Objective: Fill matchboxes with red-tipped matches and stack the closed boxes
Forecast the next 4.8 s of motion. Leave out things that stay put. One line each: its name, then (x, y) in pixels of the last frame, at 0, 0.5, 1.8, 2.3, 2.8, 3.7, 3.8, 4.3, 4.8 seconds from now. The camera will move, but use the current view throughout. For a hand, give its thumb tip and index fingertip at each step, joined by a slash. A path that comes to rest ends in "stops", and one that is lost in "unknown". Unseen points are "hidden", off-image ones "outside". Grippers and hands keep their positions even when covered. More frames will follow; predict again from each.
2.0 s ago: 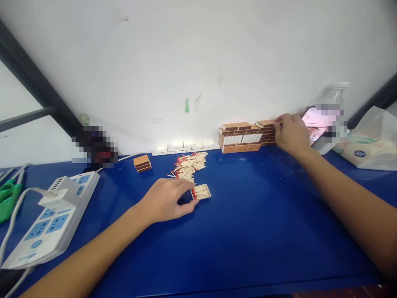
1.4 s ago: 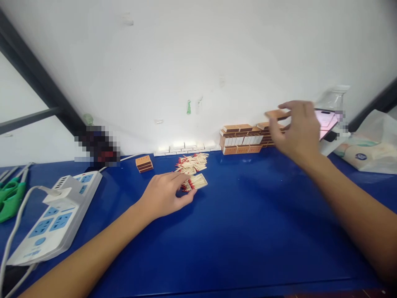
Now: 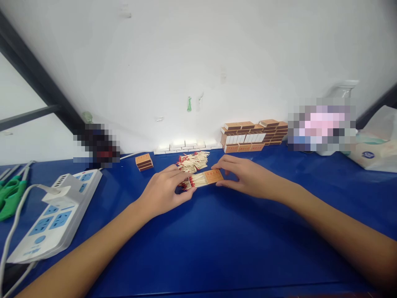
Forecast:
brown matchbox sleeve: (213, 176) (206, 180) (200, 186) (201, 175) (140, 148) (141, 157) stops
left hand: (194, 188)/(194, 179) (199, 192)/(199, 174) (203, 195)/(196, 179) (198, 186)/(195, 172) (141, 152)/(135, 148) (179, 171)/(179, 166) (180, 172)/(180, 167) (181, 176)/(182, 173) (182, 174)/(182, 174)
right hand: (218, 183)/(211, 171) (212, 188)/(205, 174) (208, 191)/(193, 176) (207, 186)/(203, 173) (215, 176)/(212, 169) (218, 175)/(217, 175) (217, 174)/(216, 174) (219, 172)/(218, 173) (251, 136)/(251, 137)

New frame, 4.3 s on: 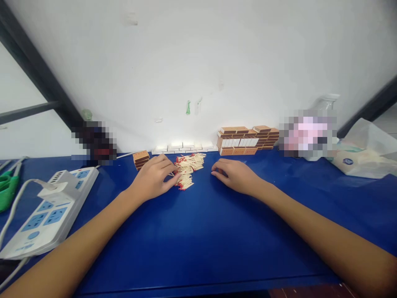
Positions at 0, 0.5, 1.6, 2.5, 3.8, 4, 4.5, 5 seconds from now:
white matchbox tray: hidden hidden (196, 142) (224, 183) (193, 186) (190, 185) (190, 179) (192, 181)
left hand: (179, 176)/(180, 173) (180, 174)/(180, 174) (180, 174)/(176, 173) (187, 183)/(188, 177) (196, 199)/(193, 185) (192, 190)/(191, 186) (190, 183)/(189, 178) (191, 186)/(189, 180)
right hand: (215, 173)/(214, 174) (246, 140)/(246, 141) (195, 146)/(196, 149) (311, 134)/(338, 125) (197, 197)/(199, 191) (195, 190)/(198, 191) (207, 170)/(202, 169) (204, 174)/(200, 174)

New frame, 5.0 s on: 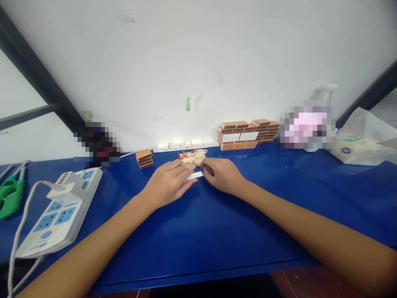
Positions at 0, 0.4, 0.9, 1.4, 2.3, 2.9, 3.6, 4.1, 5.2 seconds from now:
white matchbox tray: (195, 175) (194, 175) (187, 171) (193, 169) (190, 168) (185, 163) (186, 163) (187, 164) (193, 171)
left hand: (195, 180)/(192, 175) (195, 180)/(193, 175) (187, 175)/(186, 174) (186, 174)/(185, 173) (183, 171)/(193, 163) (182, 168)/(188, 155) (184, 168)/(189, 154) (189, 172)/(191, 155) (195, 178)/(198, 161)
right hand: (206, 169)/(202, 169) (205, 171)/(202, 172) (208, 160)/(206, 159) (200, 156)/(204, 160) (204, 153)/(204, 157) (214, 162)/(215, 159) (211, 168)/(214, 167) (204, 163)/(206, 165) (197, 174)/(198, 176)

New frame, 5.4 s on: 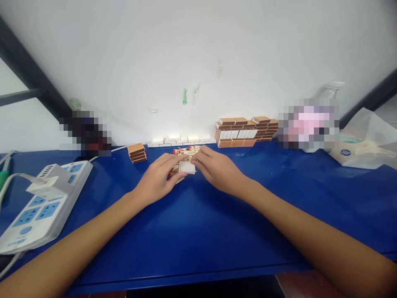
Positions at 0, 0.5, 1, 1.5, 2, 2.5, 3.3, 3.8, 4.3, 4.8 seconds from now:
right hand: (195, 163)/(194, 166) (325, 102)/(339, 89) (311, 131)/(333, 109) (311, 130)/(333, 109) unknown

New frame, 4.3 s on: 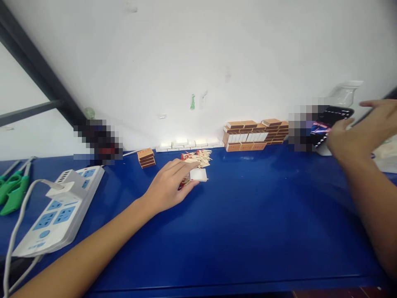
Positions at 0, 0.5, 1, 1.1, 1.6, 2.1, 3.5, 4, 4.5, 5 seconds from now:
white matchbox tray: (198, 175) (199, 176) (203, 184) (203, 185) (201, 189) stops
small bunch of red-tipped matches: hidden hidden hidden hidden (192, 156) (190, 158) (202, 190) stops
left hand: (197, 182)/(202, 165) (199, 184)/(202, 164) (203, 191)/(206, 169) (201, 192)/(207, 173) (201, 198)/(207, 182) (201, 198)/(205, 180) (204, 198)/(200, 179) (203, 198)/(203, 174) stops
right hand: (339, 121)/(362, 100) (208, 182)/(206, 182) (210, 185)/(210, 188) (211, 175)/(212, 178) (195, 156)/(197, 158) (194, 157)/(200, 162) (206, 187)/(206, 186) (216, 194)/(222, 196) (209, 188)/(211, 191) (206, 188)/(208, 192)

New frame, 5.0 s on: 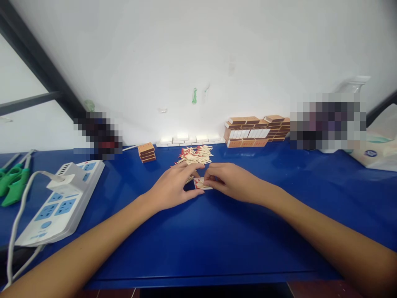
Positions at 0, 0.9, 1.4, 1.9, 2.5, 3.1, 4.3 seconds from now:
small bunch of red-tipped matches: hidden hidden hidden hidden (202, 156) (203, 157) (200, 174)
left hand: (203, 191)/(206, 169) (204, 193)/(207, 171) (204, 194)/(209, 168) (204, 193)/(209, 167) (206, 199)/(208, 174) (204, 194)/(207, 170) (201, 187)/(202, 150)
right hand: (206, 182)/(208, 186) (205, 184)/(209, 186) (202, 186)/(208, 188) (203, 187)/(204, 189) (205, 160)/(208, 161) (207, 160)/(210, 161) (205, 178)/(207, 178)

